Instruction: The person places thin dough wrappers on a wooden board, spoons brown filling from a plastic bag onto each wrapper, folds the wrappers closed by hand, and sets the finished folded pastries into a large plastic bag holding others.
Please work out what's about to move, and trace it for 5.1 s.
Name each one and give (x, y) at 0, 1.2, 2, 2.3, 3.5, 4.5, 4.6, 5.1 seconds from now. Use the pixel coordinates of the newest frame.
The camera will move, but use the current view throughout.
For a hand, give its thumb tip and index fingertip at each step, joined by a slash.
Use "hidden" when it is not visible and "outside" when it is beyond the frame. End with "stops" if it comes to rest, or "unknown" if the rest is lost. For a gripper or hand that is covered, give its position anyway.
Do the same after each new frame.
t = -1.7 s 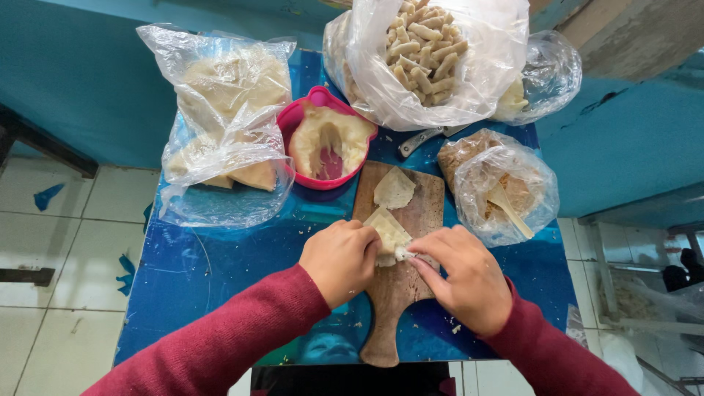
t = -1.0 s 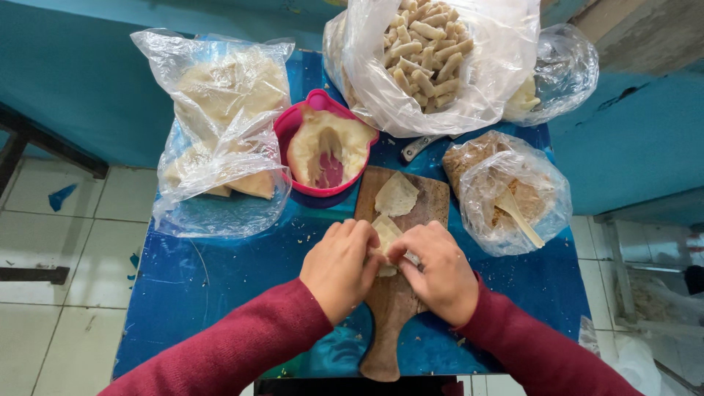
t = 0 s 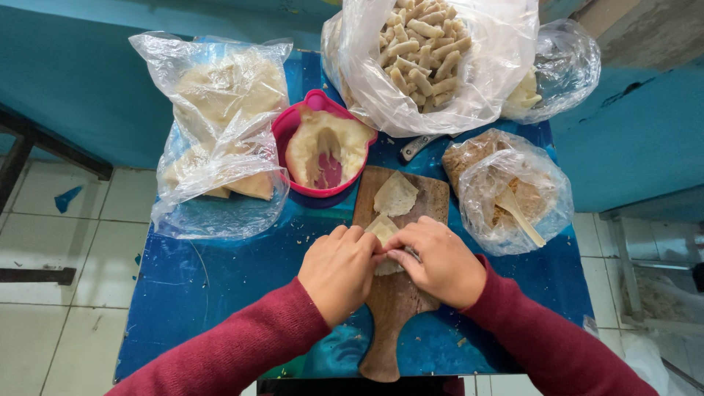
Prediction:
pale plastic spoon: (518, 216) (518, 216) (518, 216) (518, 216) (518, 216) (518, 187) (514, 182) (518, 190)
thin dough wrapper: (382, 234) (382, 230) (383, 225) (383, 224) (399, 230) hidden hidden hidden
left hand: (378, 260)/(374, 255) (378, 258)/(372, 245) (372, 245)/(372, 240) (367, 246)/(371, 236) (388, 252)/(395, 228) (389, 210)/(376, 207) (370, 226)/(356, 224) (368, 253)/(353, 241)
right hand: (394, 256)/(391, 250) (391, 245)/(394, 239) (393, 243)/(389, 238) (391, 246)/(389, 238) (409, 231)/(407, 207) (525, 196)/(531, 185) (512, 187)/(516, 175) (551, 191)/(537, 185)

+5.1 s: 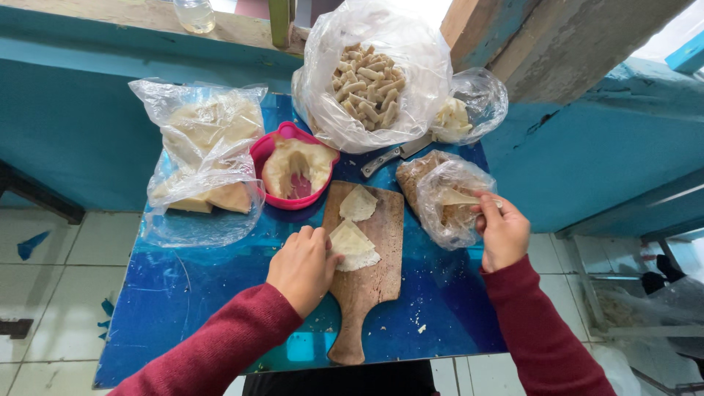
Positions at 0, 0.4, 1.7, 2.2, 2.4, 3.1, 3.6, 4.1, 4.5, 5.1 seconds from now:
pale plastic spoon: (462, 199) (468, 201) (398, 239) (452, 218) stops
left hand: (338, 259)/(324, 248) (336, 255)/(321, 248) (334, 263)/(340, 237) (332, 265)/(347, 232) (341, 259)/(345, 231) (343, 259)/(341, 242) (345, 260)/(339, 253) (345, 261)/(343, 231) (332, 258)/(339, 250) (326, 262)/(337, 255)
right hand: (486, 197)/(477, 194) (504, 203)/(495, 199) (423, 269)/(418, 262) (411, 251)/(415, 236) (373, 258)/(379, 251) (366, 251)/(367, 238) (376, 254)/(363, 246) (370, 252)/(362, 243) (362, 274)/(354, 252) (368, 246)/(367, 243)

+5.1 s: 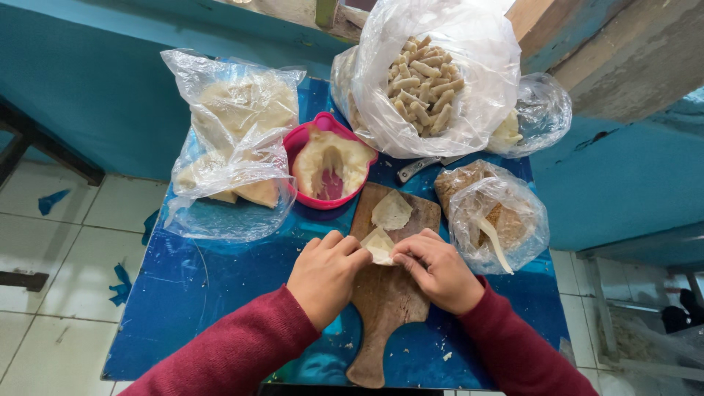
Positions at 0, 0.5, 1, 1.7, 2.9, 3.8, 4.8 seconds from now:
thin dough wrapper: (380, 251) (392, 257) (394, 288) (393, 294) (393, 300) (395, 284) (395, 288)
left hand: (351, 270)/(364, 263) (350, 273)/(360, 263) (358, 265)/(366, 250) (403, 325)/(396, 307) (383, 319)/(384, 304) (388, 289)/(380, 283) (379, 296)/(386, 291)
right hand: (397, 258)/(396, 255) (410, 261)/(408, 259) (414, 303)/(412, 294) (416, 313)/(418, 299) (420, 296)/(395, 283) (399, 293)/(410, 293) (408, 293)/(404, 285)

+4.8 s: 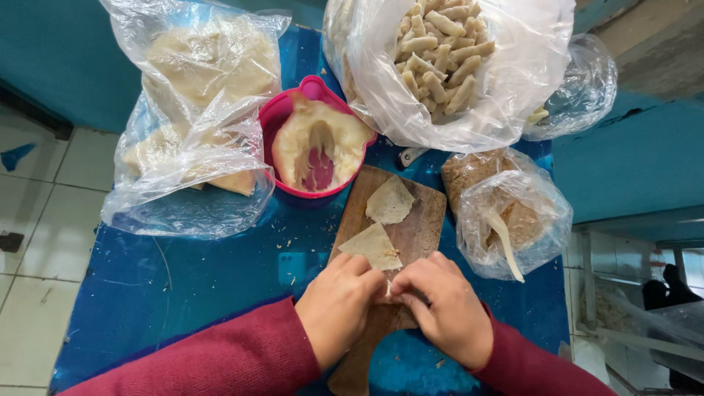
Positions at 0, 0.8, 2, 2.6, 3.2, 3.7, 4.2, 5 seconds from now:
pale plastic spoon: (504, 241) (504, 241) (504, 241) (504, 241) (504, 241) (515, 215) (512, 225) (523, 227)
thin dough wrapper: (388, 289) (386, 285) (385, 276) (405, 273) hidden hidden hidden hidden
thin dough wrapper: (372, 246) (372, 246) (372, 246) (372, 246) (372, 246) (372, 246) (438, 255) (375, 277)
left hand: (370, 297)/(378, 292) (372, 287)/(375, 283) (367, 289)/(374, 276) (389, 284)/(402, 268) (511, 68)/(501, 25) (351, 235)/(339, 222) (420, 242)/(424, 214) (358, 277)/(373, 238)
right hand: (402, 295)/(399, 287) (401, 290)/(395, 283) (400, 293)/(389, 271) (425, 277)/(427, 246) (492, 267)/(503, 245) (520, 218)/(524, 208) (534, 228)/(533, 221) (560, 232)/(554, 229)

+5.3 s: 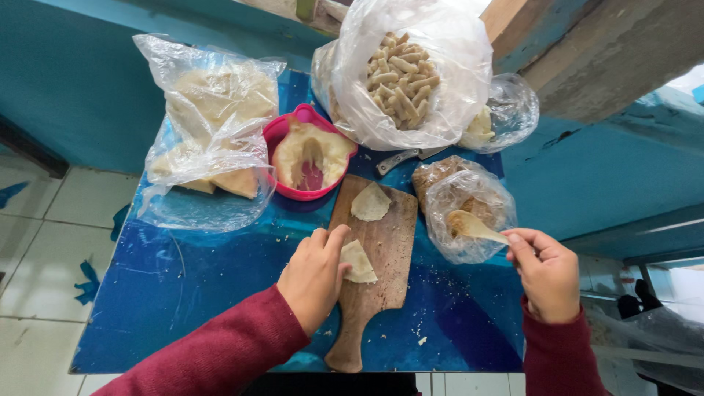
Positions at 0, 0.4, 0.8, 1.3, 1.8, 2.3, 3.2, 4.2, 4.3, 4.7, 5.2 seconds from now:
pale plastic spoon: (477, 229) (378, 261) (367, 260) (370, 261) (496, 225) (468, 235) stops
left hand: (344, 268)/(346, 231) (339, 265)/(338, 229) (334, 274)/(337, 243) (337, 267)/(340, 232) (345, 261)/(350, 231) (347, 270)/(356, 236) (344, 271)/(351, 256) (338, 281)/(345, 271) (340, 279)/(347, 270) (331, 286)/(345, 274) (344, 280)/(346, 272)
right hand: (513, 237)/(503, 234) (416, 268)/(410, 262) (406, 282)/(399, 269) (409, 283)/(401, 269) (528, 246)/(525, 240) (380, 276)/(386, 268) (371, 282)/(377, 273) (362, 274)/(365, 265) (363, 276)/(362, 267) (365, 284)/(361, 269) (366, 282)/(364, 267)

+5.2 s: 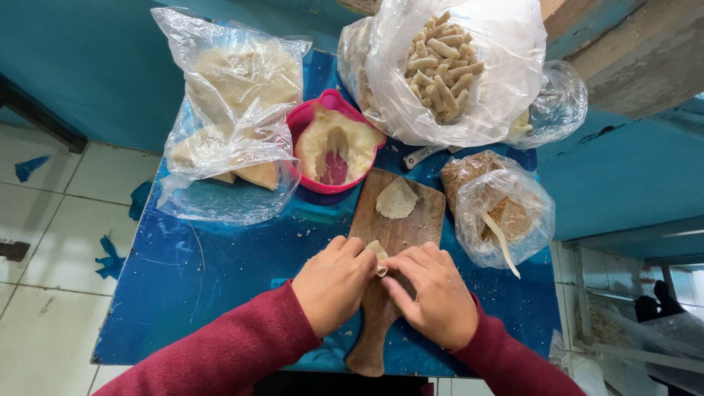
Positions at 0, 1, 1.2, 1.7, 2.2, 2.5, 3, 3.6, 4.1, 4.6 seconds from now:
thin dough wrapper: (377, 260) (376, 260) (375, 255) (374, 255) (375, 257) (378, 259) (376, 254) (375, 245) (391, 241) (489, 150)
left hand: (365, 278)/(368, 271) (352, 265)/(365, 259) (359, 271)/(365, 260) (355, 267)/(366, 258) (355, 262)/(368, 255) (357, 265)/(368, 255) (358, 261)/(368, 251) (356, 254)/(365, 244) (374, 253)/(394, 227) (456, 155)/(472, 138)
right hand: (390, 283)/(388, 267) (387, 265)/(382, 257) (384, 272)/(382, 262) (383, 261)/(383, 253) (388, 260)/(384, 253) (385, 263)/(384, 255) (384, 259)/(383, 250) (387, 251)/(380, 239) (399, 245)/(401, 223) (495, 259)/(509, 248)

